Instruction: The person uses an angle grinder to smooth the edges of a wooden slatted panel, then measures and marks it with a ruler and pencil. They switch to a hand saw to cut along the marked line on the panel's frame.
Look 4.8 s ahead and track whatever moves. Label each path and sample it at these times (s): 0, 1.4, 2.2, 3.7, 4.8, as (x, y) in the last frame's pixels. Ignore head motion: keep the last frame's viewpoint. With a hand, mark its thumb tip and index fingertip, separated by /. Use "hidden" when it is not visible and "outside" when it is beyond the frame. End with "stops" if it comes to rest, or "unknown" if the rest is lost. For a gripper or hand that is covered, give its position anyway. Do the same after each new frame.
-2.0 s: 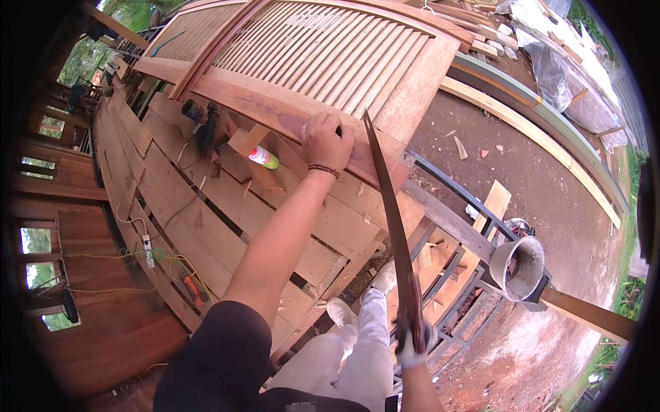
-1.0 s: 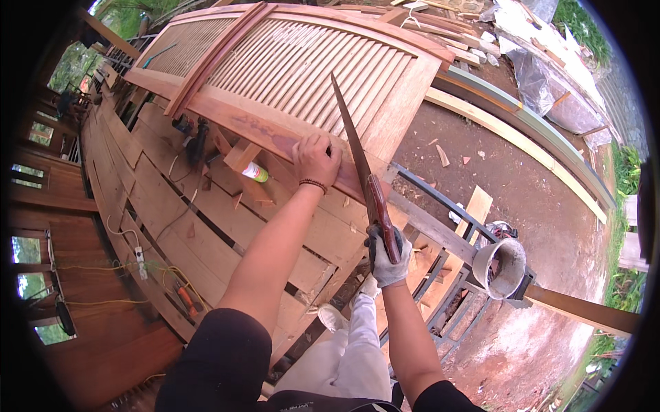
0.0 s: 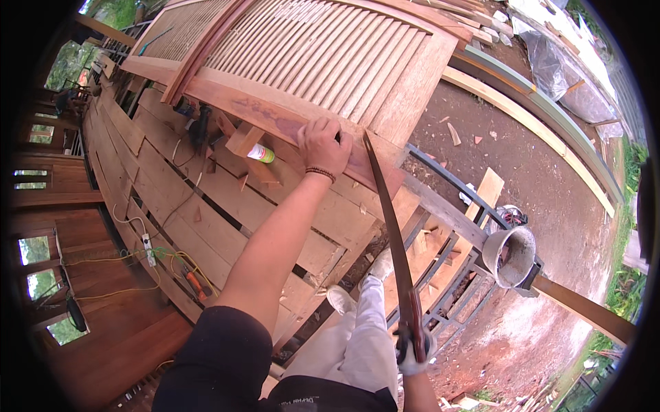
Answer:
hand saw with reddish wooden handle: (398, 249) (392, 211) (381, 229) (449, 358) hidden
small reddish wood offcut: (392, 180) (392, 180) (392, 180) hidden (298, 212)
left hand: (344, 132)/(338, 133) (352, 132)/(346, 132) (337, 131)/(332, 132) (386, 172)/(381, 153) (310, 189)/(311, 173)
right hand: (402, 313)/(403, 306) (397, 297)/(399, 289) (391, 303)/(392, 298) (448, 369)/(449, 371) (475, 308)/(474, 316)

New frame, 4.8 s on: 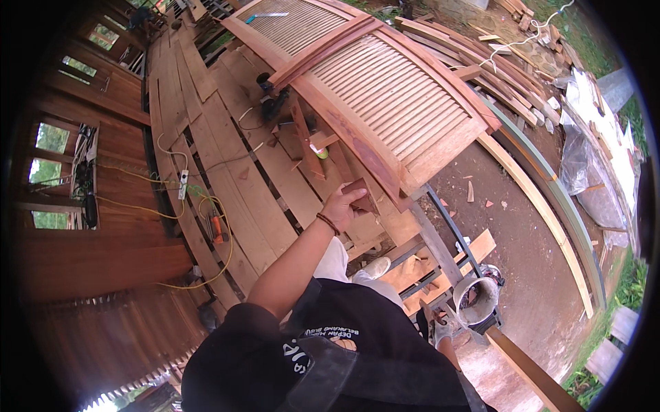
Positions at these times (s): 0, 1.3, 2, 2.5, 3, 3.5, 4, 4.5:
hand saw with reddish wooden handle: hidden (297, 115) (300, 131) (298, 132) (295, 121) (383, 94) (389, 173) (375, 193)
small reddish wood offcut: (360, 197) (267, 142) (281, 150) (274, 150) (272, 140) hidden hidden hidden
left hand: (363, 189)/(365, 181) (286, 150)/(294, 141) (307, 162)/(300, 153) (306, 160)/(286, 155) (277, 148)/(281, 148) (273, 154)/(273, 155) (279, 127)/(278, 128) (272, 120)/(274, 119)
right hand: (433, 316)/(430, 323) (305, 166)/(311, 158) (310, 164)/(318, 155) (305, 166)/(315, 157) (314, 131)/(322, 138) (386, 126)/(388, 127) (339, 205)/(350, 206) (335, 213)/(336, 211)

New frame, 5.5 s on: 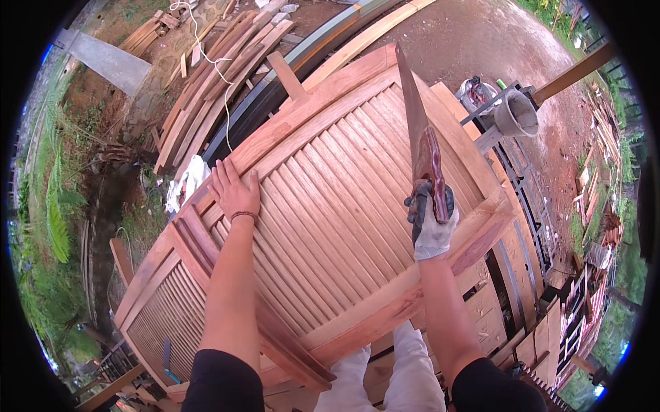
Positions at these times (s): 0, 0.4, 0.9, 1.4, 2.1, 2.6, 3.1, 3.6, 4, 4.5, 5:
hand saw with reddish wooden handle: (421, 134) (400, 121) (395, 123) (396, 117) (401, 106) (398, 127) (392, 122) (394, 114) (394, 122) (394, 104) (408, 62)
left hand: (254, 170)/(225, 157) (254, 175)/(226, 160) (253, 177)/(225, 161) (256, 179)/(227, 163) (257, 165)/(227, 156) (278, 152)/(252, 137) (275, 156)/(249, 139) (275, 156)/(250, 138) (274, 155)/(248, 137) (276, 155)/(251, 136) (281, 154)/(256, 135)
right hand: (422, 192)/(424, 182) (396, 176)/(400, 171) (388, 171)/(389, 169) (387, 169)/(389, 166) (395, 152)/(396, 150) (387, 185)/(391, 181) (384, 171)/(385, 170) (386, 159)/(390, 157) (385, 167)/(388, 167) (391, 147)/(392, 148) (404, 105)/(403, 112)

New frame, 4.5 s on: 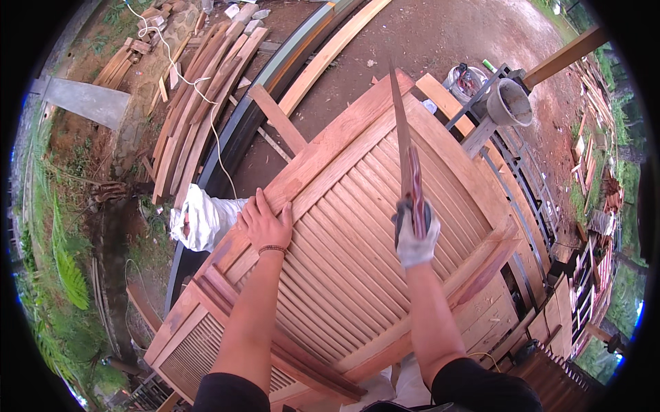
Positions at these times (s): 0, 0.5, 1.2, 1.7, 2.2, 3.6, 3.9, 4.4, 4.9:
hand saw with reddish wooden handle: (406, 146) (417, 95) (409, 157) (408, 132) (417, 84) (410, 67) (408, 140) (416, 105) (418, 83)
left hand: (288, 204)/(259, 188) (294, 202)/(264, 186) (286, 207)/(256, 191) (289, 205)/(259, 188) (294, 205)/(265, 188) (302, 189)/(268, 185) (298, 198)/(265, 195) (299, 197)/(266, 192) (303, 196)/(271, 190)
right hand: (407, 194)/(407, 193) (417, 146)/(415, 150) (408, 202)/(407, 198) (414, 176)/(410, 176) (421, 127)/(416, 132) (411, 103)/(409, 107) (413, 188)/(412, 187) (410, 161)/(410, 160) (413, 133)/(414, 136)

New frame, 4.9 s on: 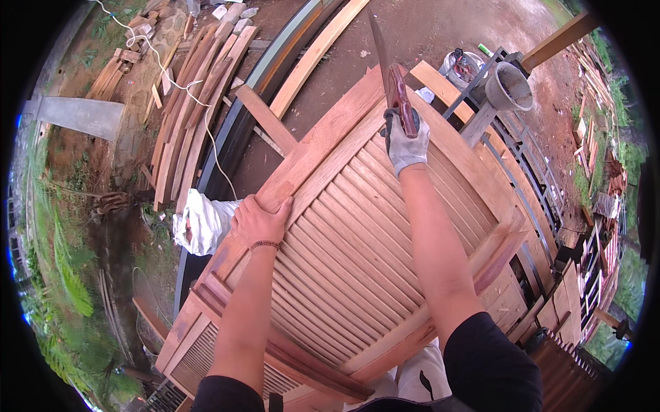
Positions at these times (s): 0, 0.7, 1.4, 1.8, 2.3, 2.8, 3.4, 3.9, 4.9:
hand saw with reddish wooden handle: (390, 74) (388, 165) (387, 81) (389, 64) (381, 100) (385, 149) (385, 97) (386, 63) (384, 88)
right hand: (390, 127)/(392, 130) (387, 220)/(388, 215) (392, 122)/(390, 129) (396, 99)/(394, 110) (388, 148)/(386, 153) (391, 195)/(389, 192) (394, 146)/(392, 144) (396, 92)/(394, 102) (388, 132)/(387, 137)

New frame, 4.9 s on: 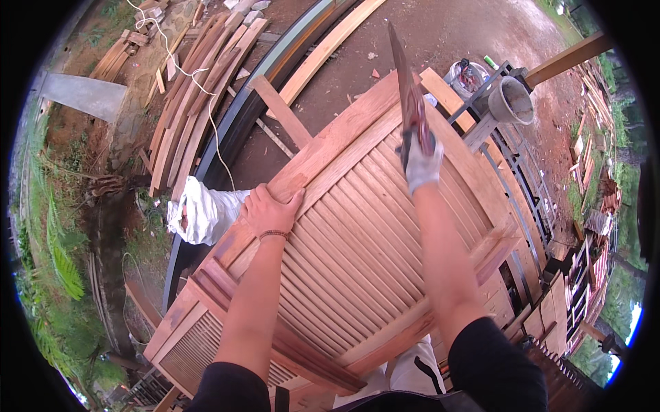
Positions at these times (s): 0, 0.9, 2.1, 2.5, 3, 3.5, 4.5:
hand saw with reddish wooden handle: (408, 91) (411, 116) (415, 97) (419, 110) (511, 199) (476, 201) (452, 272)
long reddish wooden strip: (268, 350) (268, 350) (268, 350) (268, 350) (268, 350) (268, 350) (283, 374)
left hand: (300, 193)/(267, 189) (298, 192)/(264, 187) (304, 192)/(270, 187) (300, 189)/(266, 183) (289, 192)/(257, 186) (311, 195)/(278, 189) (334, 370)/(316, 377)
right hand: (408, 133)/(406, 137) (409, 173)/(405, 171) (408, 141)/(407, 140) (414, 153)/(411, 157) (490, 258)/(499, 251) (461, 267)/(469, 254) (439, 330)/(440, 313)

